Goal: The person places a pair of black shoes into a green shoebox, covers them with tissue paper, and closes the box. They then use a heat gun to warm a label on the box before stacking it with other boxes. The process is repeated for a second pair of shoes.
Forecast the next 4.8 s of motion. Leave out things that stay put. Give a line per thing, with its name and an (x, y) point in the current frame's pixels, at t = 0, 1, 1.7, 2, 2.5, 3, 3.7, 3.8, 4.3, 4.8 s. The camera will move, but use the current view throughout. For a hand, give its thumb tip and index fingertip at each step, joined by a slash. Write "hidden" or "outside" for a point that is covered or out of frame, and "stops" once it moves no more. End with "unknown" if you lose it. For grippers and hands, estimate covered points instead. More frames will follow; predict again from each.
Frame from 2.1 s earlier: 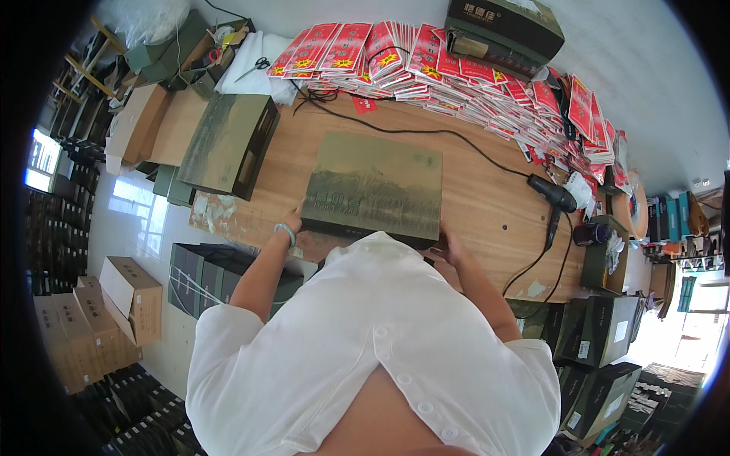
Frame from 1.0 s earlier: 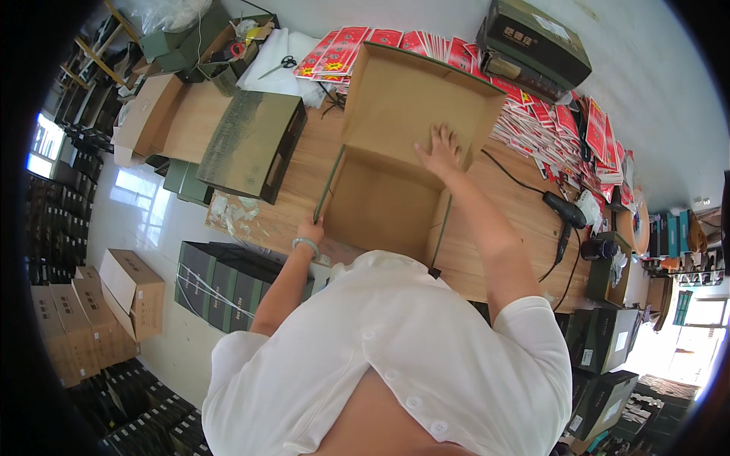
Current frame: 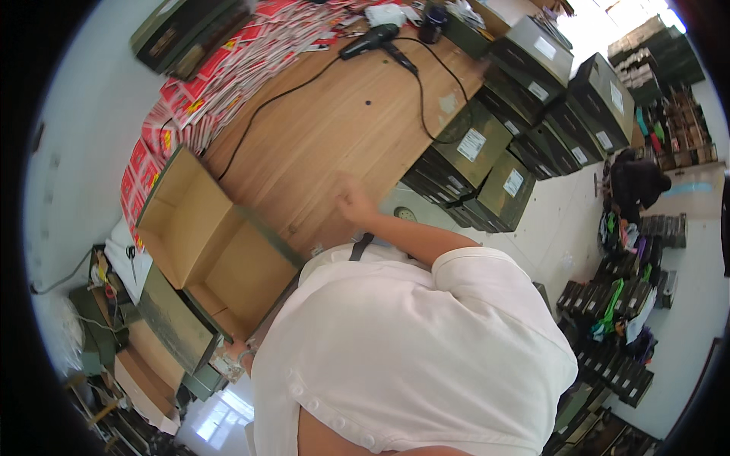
green shoebox with white shipping label: (601, 103) (601, 103) (597, 110) (598, 109) (581, 127) (400, 143) (322, 151) (322, 149) (330, 125) (328, 99)
left hand: (231, 331)/(221, 334) (312, 239)/(291, 230) (327, 239)/(311, 225) (330, 238)/(312, 222) (331, 233)/(318, 218) (314, 206)/(300, 194) (265, 183)/(259, 184) (270, 187)/(269, 190) (275, 187)/(286, 187) (283, 181)/(272, 174)
right hand: (335, 196)/(338, 173) (598, 166)/(597, 175) (602, 143)/(599, 153) (610, 144)/(592, 140) (588, 171)/(570, 165) (457, 169)/(440, 174) (384, 157)/(381, 168) (386, 143)/(378, 159) (407, 82)/(397, 110) (368, 100)/(360, 85)

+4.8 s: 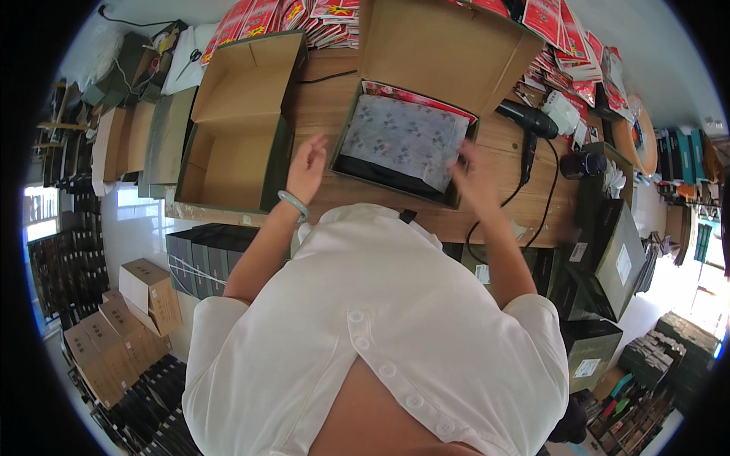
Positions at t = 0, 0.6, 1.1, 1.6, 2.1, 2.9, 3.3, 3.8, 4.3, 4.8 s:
patterned white tissue paper: (405, 137) (403, 119) (446, 65) (527, 14) (341, 61) (240, 128) (243, 130) (248, 132) (241, 120) (246, 119)
left hand: (321, 151)/(321, 134) (335, 170)/(326, 159) (347, 147)/(322, 135) (393, 62)/(384, 49) (238, 156)/(235, 155) (196, 161)/(198, 167) (207, 164)/(208, 171) (211, 165)/(211, 171) (206, 166)/(206, 171) (222, 176)/(220, 172)
right hand: (453, 164)/(463, 143) (443, 106)/(443, 105) outside unknown

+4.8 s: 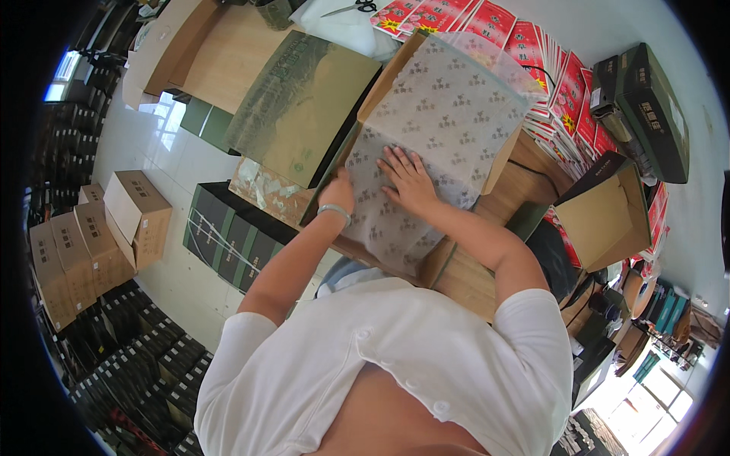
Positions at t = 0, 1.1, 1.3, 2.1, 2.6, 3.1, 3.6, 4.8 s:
patterned white tissue paper: (424, 154) (405, 152) (408, 151) (409, 148) (413, 149) stops
left hand: (346, 185)/(342, 177) (361, 212)/(371, 180) (362, 215)/(371, 178) unknown
right hand: (386, 188)/(381, 160) (402, 230)/(406, 190) (414, 221)/(423, 191) (432, 204)/(434, 205) (426, 217)/(439, 208) (443, 196)/(447, 196) (443, 198)/(449, 200) (401, 238)/(429, 205)

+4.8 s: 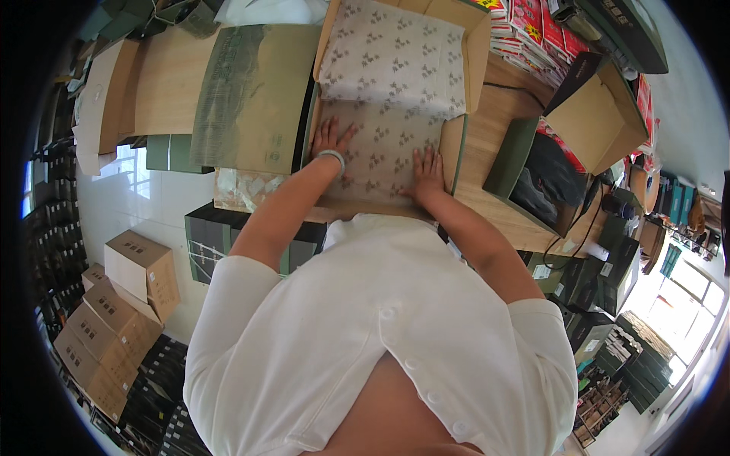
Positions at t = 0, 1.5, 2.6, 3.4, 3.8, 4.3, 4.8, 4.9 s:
patterned white tissue paper: (386, 105) (430, 116) stops
black shoe: (534, 199) (566, 182) (410, 201) (425, 198) (428, 200) (430, 205) (445, 235) (445, 235)
black shoe: (557, 171) (557, 171) (557, 171) (545, 160) (549, 161) (588, 146) (480, 134) (471, 146)
left hand: (345, 178)/(351, 124) (402, 202)/(394, 209) (387, 195)/(369, 180) (378, 196)/(361, 182) (381, 194)/(362, 180) (383, 195)/(364, 182) (437, 156)/(449, 142) (434, 159)/(446, 144)
right hand: (401, 192)/(418, 149) (559, 202)/(564, 185) (418, 208)/(421, 180) (542, 170)/(547, 151) (548, 174)/(558, 153) (587, 168)/(609, 152) (502, 177)/(519, 132) (495, 182)/(508, 136)

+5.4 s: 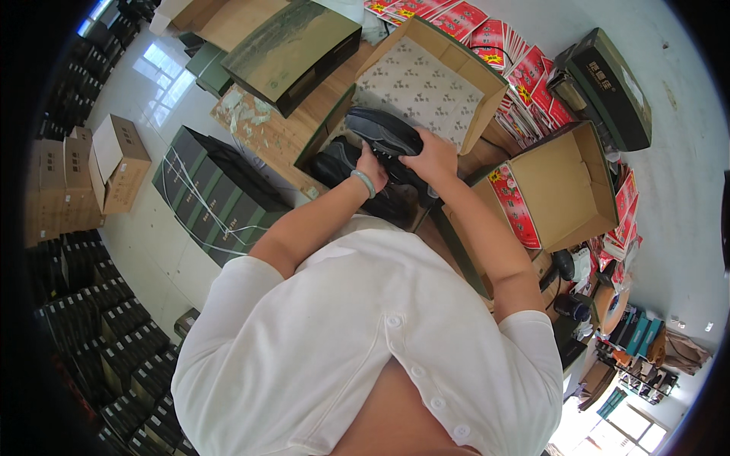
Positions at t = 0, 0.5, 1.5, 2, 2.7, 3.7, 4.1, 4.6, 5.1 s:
patterned white tissue paper: (416, 95) (416, 95) (409, 99) (385, 163) (374, 169) (375, 164) (376, 170) stops
left hand: (367, 140)/(389, 140) (366, 163)/(369, 157) (360, 177)/(363, 161) (322, 112)/(319, 119) (307, 168)/(302, 143) (338, 195)/(325, 186) (327, 192)/(311, 181) (312, 171)/(312, 151) (309, 169)/(298, 145)
right hand: (403, 160)/(414, 130) (387, 157)/(400, 131) (446, 99)/(442, 102) (387, 223)/(385, 205) (410, 235)/(405, 228) (364, 215)/(372, 221) (370, 213)/(378, 225) (511, 223)/(530, 216) (511, 225)/(515, 222)

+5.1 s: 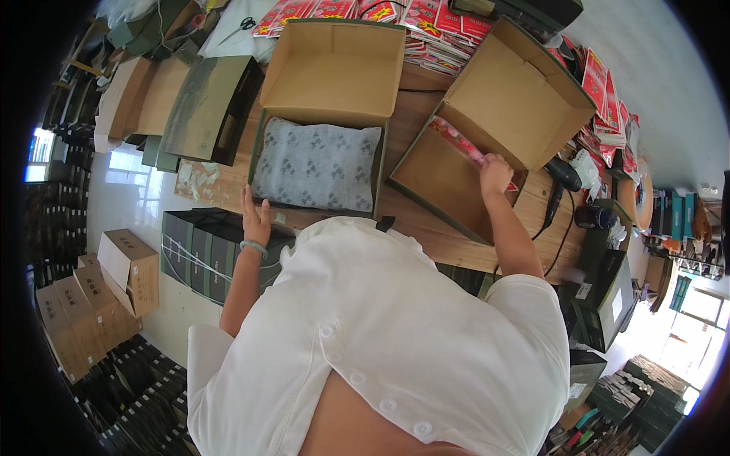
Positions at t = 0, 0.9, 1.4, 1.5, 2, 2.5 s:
plain green shoebox: (321, 150) (321, 150) (316, 154) (312, 151) (312, 150) (295, 137)
red insole packet: (471, 152) (312, 162) (304, 153) (304, 153) hidden hidden
left hand: (266, 201)/(248, 186) (262, 203)/(237, 191) (238, 205)/(240, 199) (229, 202)/(236, 196) (257, 176)/(253, 164) (242, 158)/(253, 160)
right hand: (486, 161)/(489, 156) (342, 123)/(356, 103) (389, 83)/(389, 71) (394, 97)/(390, 85) (358, 174)/(388, 152) (318, 171)/(344, 146)

